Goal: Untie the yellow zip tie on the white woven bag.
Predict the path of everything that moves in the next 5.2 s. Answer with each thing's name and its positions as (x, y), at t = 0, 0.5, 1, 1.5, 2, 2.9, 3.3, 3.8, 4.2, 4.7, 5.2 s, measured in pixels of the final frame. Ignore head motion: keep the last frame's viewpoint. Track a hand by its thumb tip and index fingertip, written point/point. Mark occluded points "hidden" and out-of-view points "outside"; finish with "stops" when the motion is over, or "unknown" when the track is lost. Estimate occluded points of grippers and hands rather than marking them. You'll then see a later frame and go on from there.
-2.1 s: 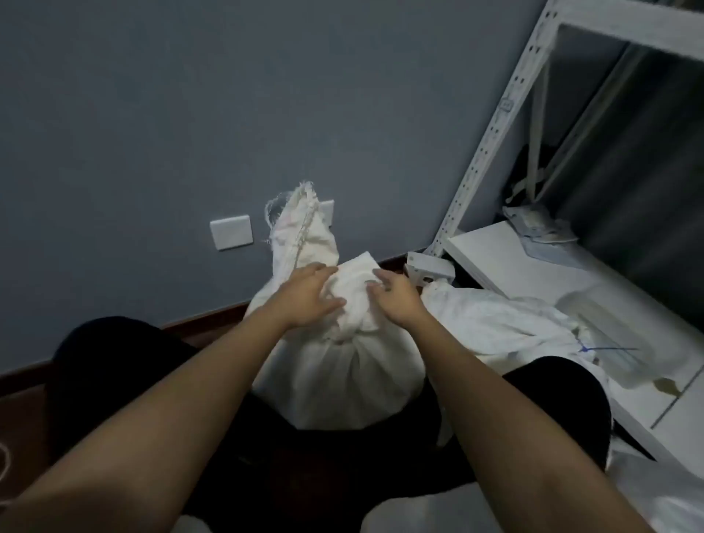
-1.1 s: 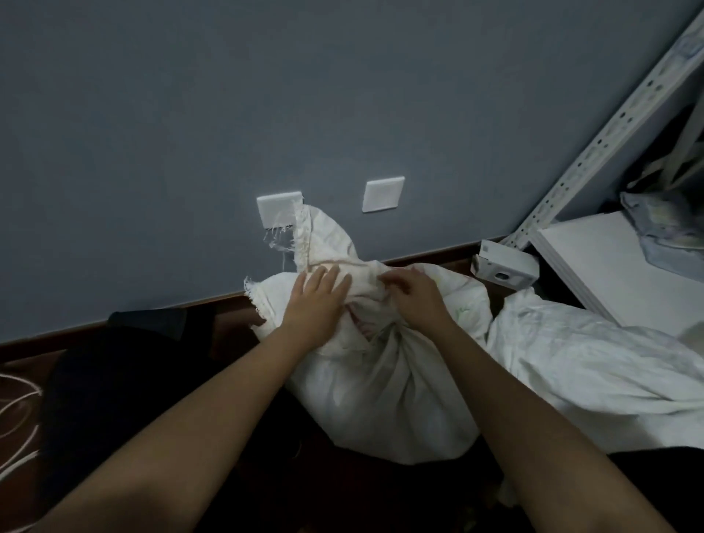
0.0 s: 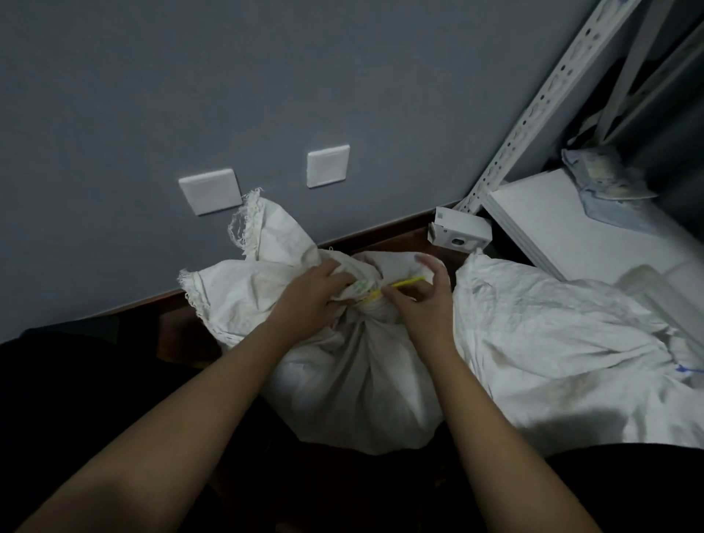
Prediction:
white woven bag with red print: (341, 346) (371, 384) (385, 383) (377, 384) (382, 376) (383, 396) stops
yellow zip tie: (391, 288) (386, 339) (405, 358) (382, 355) (386, 357) (390, 366) (396, 367) (395, 371) (390, 372) stops
left hand: (350, 301)/(350, 286) (367, 335)/(355, 336) (363, 363)/(365, 359) (364, 346)/(367, 342) (371, 344)/(374, 340) (372, 356)/(374, 352) (375, 358)/(375, 360) stops
right hand: (386, 290)/(408, 266) (388, 337)/(391, 340) (386, 349)/(387, 360) (382, 358)/(382, 362) (382, 359)/(382, 361) (386, 366)/(391, 367) (388, 364)/(393, 369) (384, 368)/(386, 371) (380, 367)/(382, 374) (382, 370)/(384, 378) (384, 370)/(389, 378)

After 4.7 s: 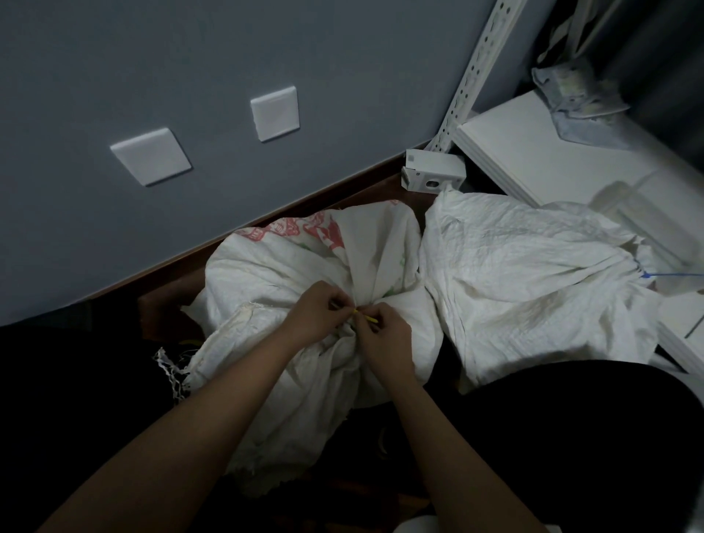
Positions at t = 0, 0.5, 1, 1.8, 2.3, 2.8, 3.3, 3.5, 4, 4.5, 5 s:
yellow zip tie: (364, 316) (360, 315) (353, 311) (346, 301) (352, 282) (355, 278) (356, 282) (355, 281) (343, 267) (426, 226) outside
left hand: (350, 308)/(348, 305) (352, 309)/(348, 307) (349, 306)/(346, 303) (341, 301)/(345, 300) (350, 290)/(352, 281) (356, 282)/(353, 262) (349, 284)/(347, 270) (349, 282)/(343, 267) (339, 268)/(322, 255) (399, 216)/(396, 205) outside
right hand: (356, 316)/(359, 323) (357, 316)/(362, 322) (355, 318)/(359, 314) (353, 307)/(355, 306) (359, 291)/(355, 287) (360, 286)/(358, 282) (362, 289)/(358, 288) (360, 288)/(357, 287) (377, 289)/(380, 267) (460, 223)/(460, 216) outside

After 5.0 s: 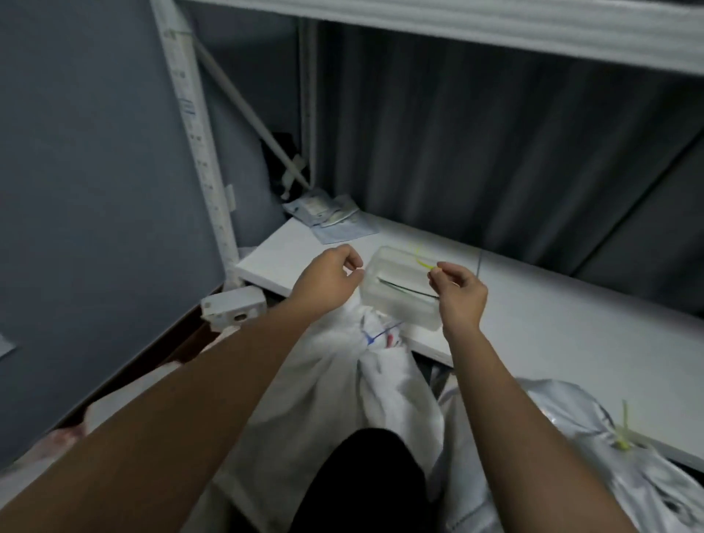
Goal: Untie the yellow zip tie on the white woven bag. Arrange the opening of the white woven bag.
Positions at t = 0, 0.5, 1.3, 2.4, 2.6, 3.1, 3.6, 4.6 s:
white woven bag with red print: (110, 423) (110, 423) outside (132, 474) (147, 494) (147, 475) (80, 457) (66, 426)
left hand: (362, 267)/(359, 266) (346, 270)/(349, 266) outside outside outside outside outside outside
right hand: (431, 274)/(433, 268) (380, 267)/(382, 256) outside (63, 355)/(62, 355) outside (25, 428)/(72, 370) outside outside

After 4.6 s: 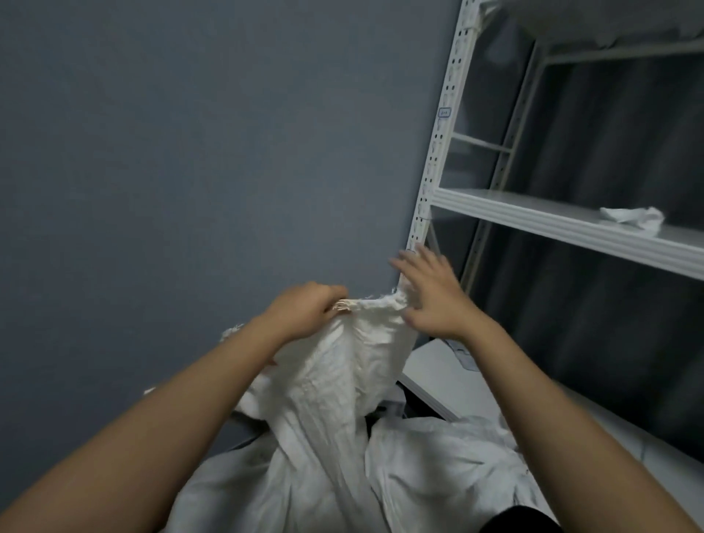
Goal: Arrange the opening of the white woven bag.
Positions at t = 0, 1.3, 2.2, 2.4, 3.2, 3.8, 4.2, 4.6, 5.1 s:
white woven bag with red print: (303, 434) (350, 416) (334, 445) (332, 451) (324, 453) (318, 465) (305, 476) outside (299, 532)
left hand: (346, 304)/(337, 307) (377, 310)/(364, 320) (366, 315)/(354, 306) (364, 333)/(350, 336) (355, 331)/(354, 320) (353, 337)/(342, 330) (324, 338)/(326, 339) (324, 368)/(318, 387) (286, 420)/(282, 425)
right hand: (402, 309)/(389, 264) (408, 300)/(411, 300) (377, 330)/(377, 342) (390, 338)/(387, 333) (366, 339)/(373, 354) (352, 344)/(350, 351) (357, 359)/(362, 360) (319, 433)/(321, 434) (323, 408)/(325, 409)

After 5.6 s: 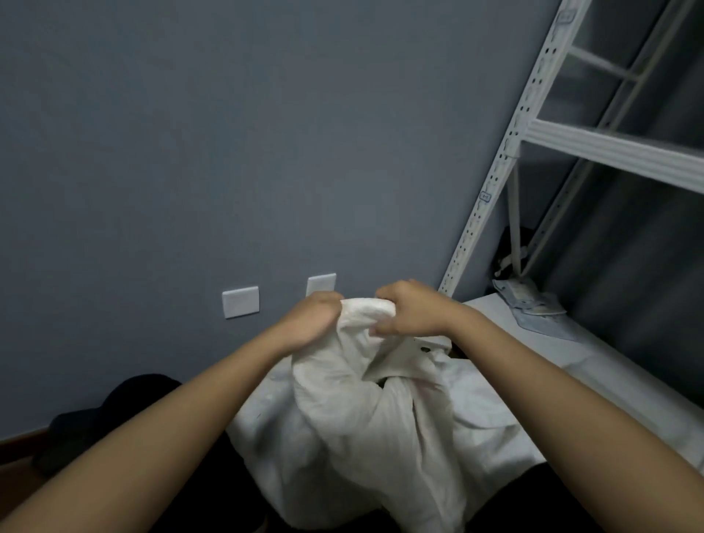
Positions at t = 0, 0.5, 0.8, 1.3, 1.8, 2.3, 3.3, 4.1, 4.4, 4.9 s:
white woven bag with red print: (357, 418) (357, 418) (356, 420) (352, 418) (345, 419) (343, 428) (336, 429) (343, 425) (353, 421) (366, 407)
left hand: (342, 302)/(349, 316) (350, 299)/(341, 316) (331, 289)/(339, 302) (342, 287)/(333, 295) (343, 265)/(330, 301) (361, 299)/(339, 313) (348, 279)/(332, 302) (391, 292)/(370, 301) (408, 297)/(388, 300) (409, 267)/(377, 288)
right hand: (372, 328)/(387, 319) (376, 319)/(393, 307) (374, 313)/(384, 303) (360, 320)/(375, 316) (356, 301)/(365, 295) (363, 332)/(368, 323) (365, 317)/(381, 323) (385, 297)/(373, 305) (388, 320)/(388, 330) (423, 315)/(422, 331)

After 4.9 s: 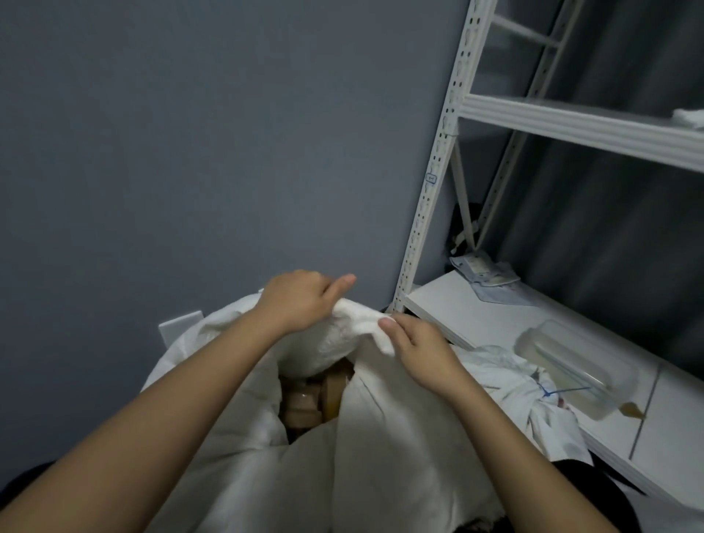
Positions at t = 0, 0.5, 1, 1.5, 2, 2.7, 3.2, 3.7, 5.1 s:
white woven bag with red print: (330, 440) (344, 440) (339, 434) (332, 420) (319, 418) (317, 370) (325, 371) (334, 372) (333, 402)
left hand: (356, 274)/(325, 301) (395, 292)/(363, 314) (422, 295)/(397, 307) (409, 267)/(395, 276) (336, 269)/(334, 259) (332, 241)/(334, 230) (372, 266)/(353, 257) (366, 232)/(360, 227) (377, 303)/(365, 309)
right hand: (379, 323)/(382, 338) (397, 331)/(403, 331) (424, 309)/(409, 318) (419, 308)/(419, 322) (378, 233)/(381, 235) (388, 250)/(360, 231) (408, 259)/(391, 245) (427, 251)/(398, 232) (404, 299)/(391, 290)

